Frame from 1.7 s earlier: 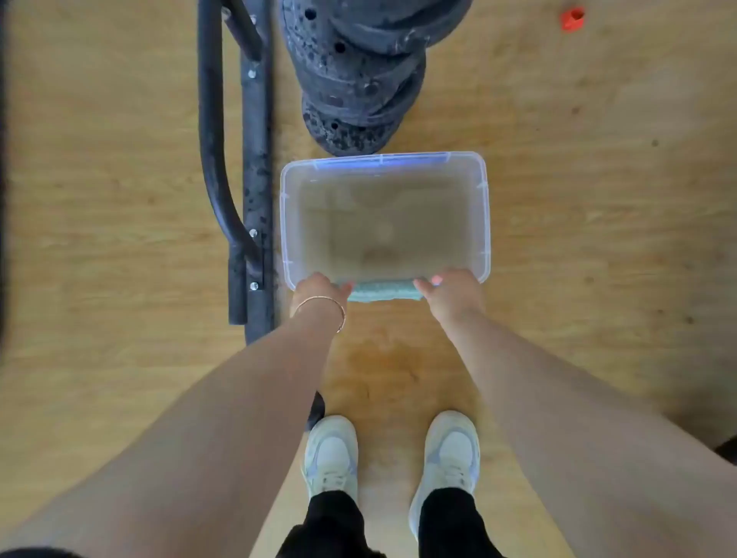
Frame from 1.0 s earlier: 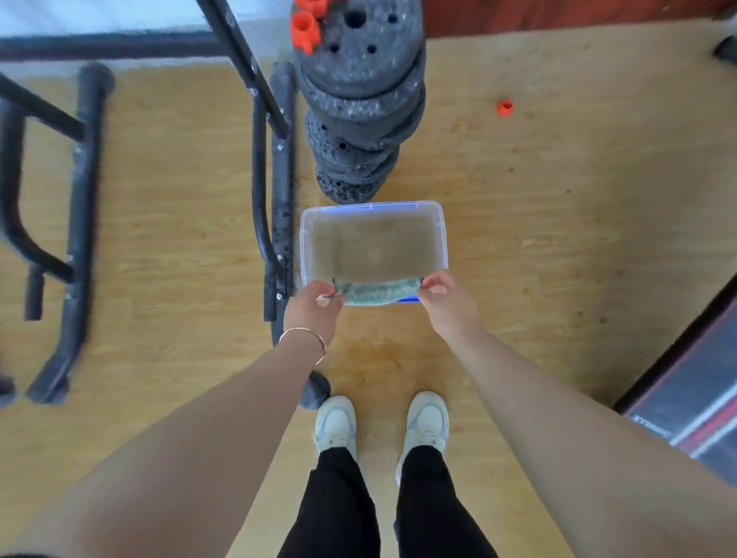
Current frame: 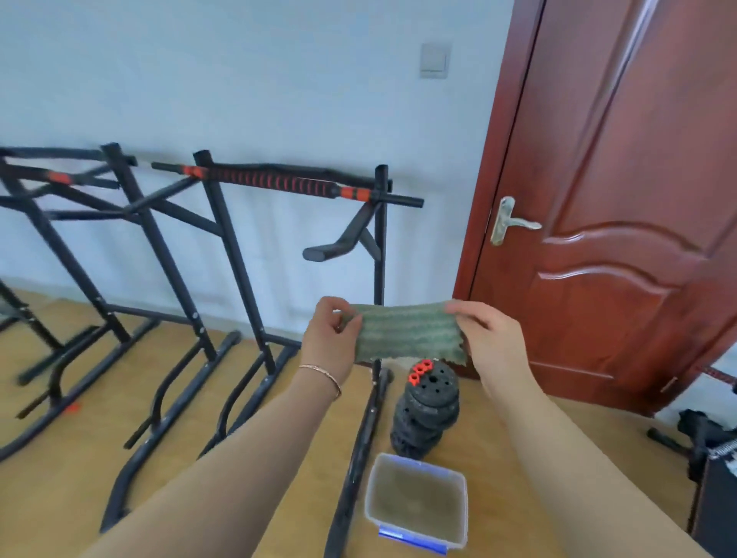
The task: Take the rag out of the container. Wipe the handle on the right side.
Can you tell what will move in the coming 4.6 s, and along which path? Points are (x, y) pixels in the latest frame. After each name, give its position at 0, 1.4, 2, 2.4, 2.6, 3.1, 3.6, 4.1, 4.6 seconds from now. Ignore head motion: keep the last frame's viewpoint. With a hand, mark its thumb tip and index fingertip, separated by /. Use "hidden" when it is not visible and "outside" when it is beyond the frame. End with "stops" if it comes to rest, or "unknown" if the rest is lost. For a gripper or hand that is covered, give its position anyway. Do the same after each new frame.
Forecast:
green cleaning rag: (409, 333) (345, 196) (403, 206) (397, 218) (396, 209) (396, 207) (393, 214) (397, 213) (387, 189)
left hand: (359, 316)/(355, 313) (317, 178)/(333, 156) (394, 177)/(416, 171) (374, 197)/(364, 195) (372, 197)/(365, 193) (368, 196)/(371, 193) (368, 198)/(351, 196) (366, 196)/(349, 195) (332, 194)/(357, 187)
right hand: (465, 316)/(447, 308) (379, 211)/(379, 194) (404, 230)/(415, 217) (392, 215)/(398, 196) (385, 205)/(404, 203) (391, 183)/(404, 200) (393, 210)/(396, 200) (377, 209)/(390, 212) (382, 173)/(386, 185)

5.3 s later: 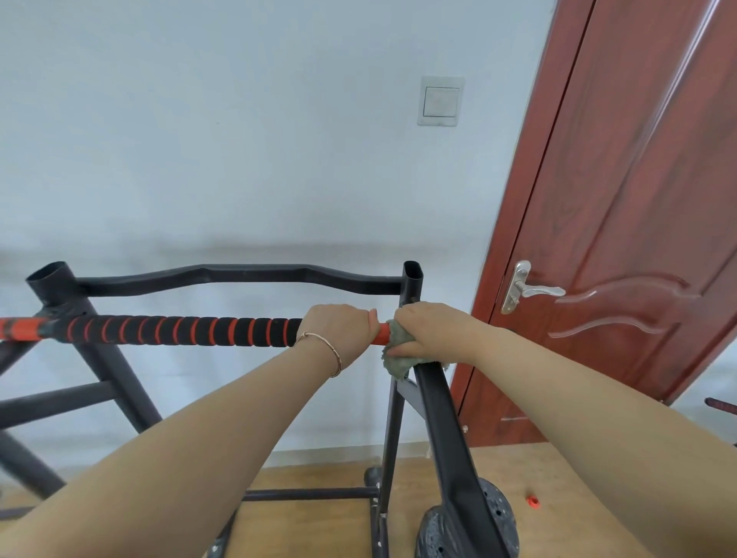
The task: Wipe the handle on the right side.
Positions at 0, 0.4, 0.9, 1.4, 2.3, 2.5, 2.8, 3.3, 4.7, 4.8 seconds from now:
green cleaning rag: (402, 349) (400, 338) (378, 338) (380, 342) (377, 346) (374, 345) (372, 326) (357, 324) (311, 374) (312, 358)
black and red foam-grip barbell bar: (219, 331) (212, 330) (208, 331) (209, 330) (196, 339) (195, 342) (186, 343) (192, 347) (218, 343) (219, 343)
left hand: (345, 332)/(360, 316) (330, 325)/(342, 309) (308, 331)/(324, 313) (307, 331)/(323, 313) (273, 337)/(293, 322) (276, 341)/(292, 326) (290, 333)/(301, 322) (335, 314)/(333, 316) (344, 338)/(320, 332) (339, 331)/(315, 330)
right hand: (385, 352)/(415, 341) (390, 318)/(392, 325) (383, 345)/(384, 339) (349, 315)/(385, 337) (339, 338)/(364, 356) (343, 317)/(376, 344) (343, 336)/(363, 303) (373, 299)/(364, 285) (371, 332)/(374, 335) (375, 335)/(372, 333)

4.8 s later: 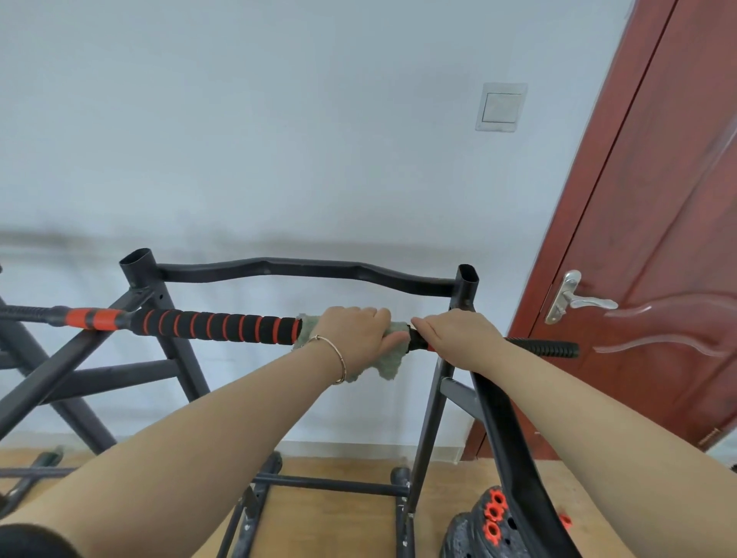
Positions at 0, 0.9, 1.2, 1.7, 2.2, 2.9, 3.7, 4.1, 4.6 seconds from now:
green cleaning rag: (371, 351) (358, 355) (357, 357) (338, 350) (339, 353) (334, 354) (336, 355) (317, 338) (282, 337)
black and red foam-grip barbell bar: (286, 330) (277, 336) (274, 336) (278, 329) (276, 330) (275, 330) (277, 334) (258, 337) (258, 337)
left hand: (398, 328)/(374, 325) (359, 330)/(354, 326) (366, 321)/(342, 330) (332, 324)/(322, 319) (334, 333)/(337, 323) (321, 330)/(322, 319) (328, 324)/(321, 323) (308, 279)/(295, 289) (251, 281)/(231, 274)
right hand: (430, 334)/(427, 331) (389, 325)/(413, 354) (395, 334)/(424, 354) (395, 342)/(417, 339) (375, 325)/(404, 345) (375, 339)/(398, 337) (354, 346)/(376, 330) (348, 307)/(347, 307) (313, 284)/(309, 288)

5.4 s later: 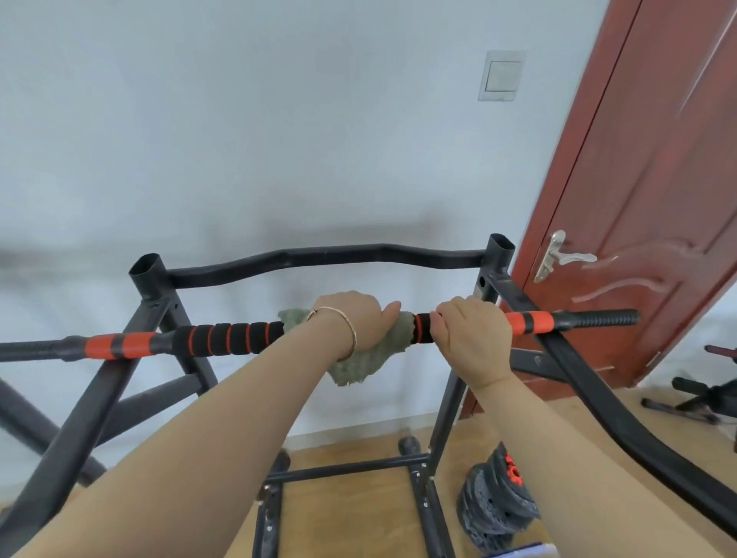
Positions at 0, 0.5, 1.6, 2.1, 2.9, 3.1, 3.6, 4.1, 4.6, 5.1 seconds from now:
green cleaning rag: (366, 351) (372, 346) (355, 347) (357, 327) (367, 331) (364, 332) (352, 339) (353, 340) (345, 340) (363, 346)
left hand: (392, 306)/(362, 332) (373, 304)/(366, 303) (366, 295)/(339, 325) (374, 274)/(365, 279) (407, 293)/(385, 325) (398, 293)/(383, 327) (393, 316)/(392, 345) (391, 307)/(374, 339) (374, 314)/(359, 335) (389, 315)/(374, 335)
right hand: (437, 309)/(448, 333) (403, 299)/(444, 333) (423, 299)/(442, 326) (380, 329)/(399, 318) (430, 292)/(441, 318) (446, 288)/(445, 302) (444, 301)/(456, 322) (423, 309)/(456, 332) (413, 319)/(443, 329) (423, 325)/(440, 332)

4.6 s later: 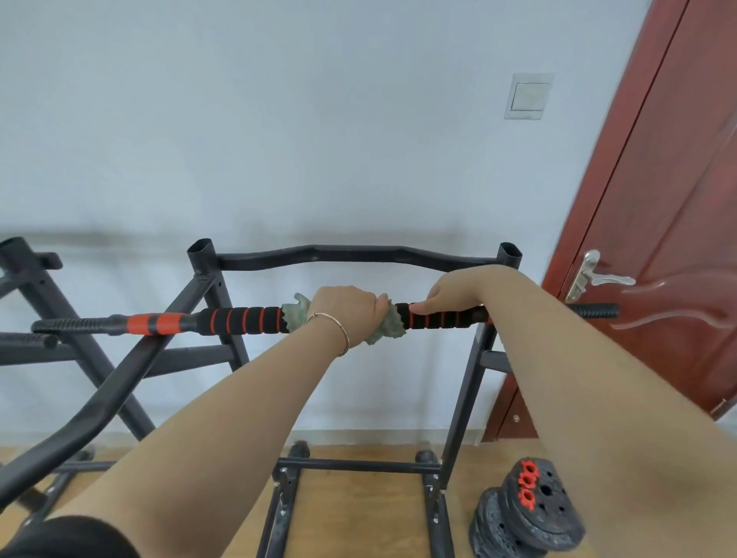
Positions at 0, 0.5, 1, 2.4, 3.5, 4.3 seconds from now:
green cleaning rag: (348, 320) (361, 326) (371, 316) (369, 324) (355, 319) (366, 312)
left hand: (374, 300)/(362, 318) (387, 301)/(373, 318) (415, 281)/(412, 281) (400, 290)/(372, 318) (372, 296)/(353, 305) (368, 296)/(345, 309)
right hand: (409, 307)/(439, 321) (418, 314)/(435, 323) (431, 311)/(435, 303) (424, 319)/(447, 325) (387, 293)/(415, 326) (397, 301)/(423, 326)

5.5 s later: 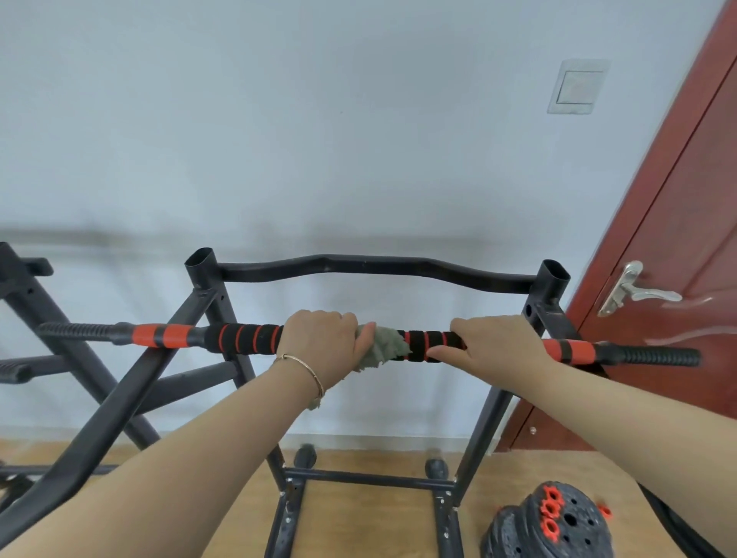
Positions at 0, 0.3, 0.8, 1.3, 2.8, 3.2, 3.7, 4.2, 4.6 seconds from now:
green cleaning rag: (378, 346) (378, 344) (353, 353) (356, 353) (320, 360) (295, 331) (316, 358) (305, 372) (306, 373)
left hand: (354, 335)/(370, 306) (365, 323)/(350, 322) (362, 320)/(334, 334) (367, 320)/(335, 337) (296, 317)/(271, 299) (276, 289)/(252, 269) (293, 362)/(327, 329) (323, 324)/(294, 352) (320, 324)/(297, 346)
right hand: (430, 348)/(465, 345) (399, 323)/(439, 360) (407, 340)/(449, 344) (402, 327)/(453, 358) (368, 296)/(367, 289) (346, 287)/(346, 278) (384, 335)/(386, 319) (367, 336)/(412, 351) (355, 326)/(398, 364)

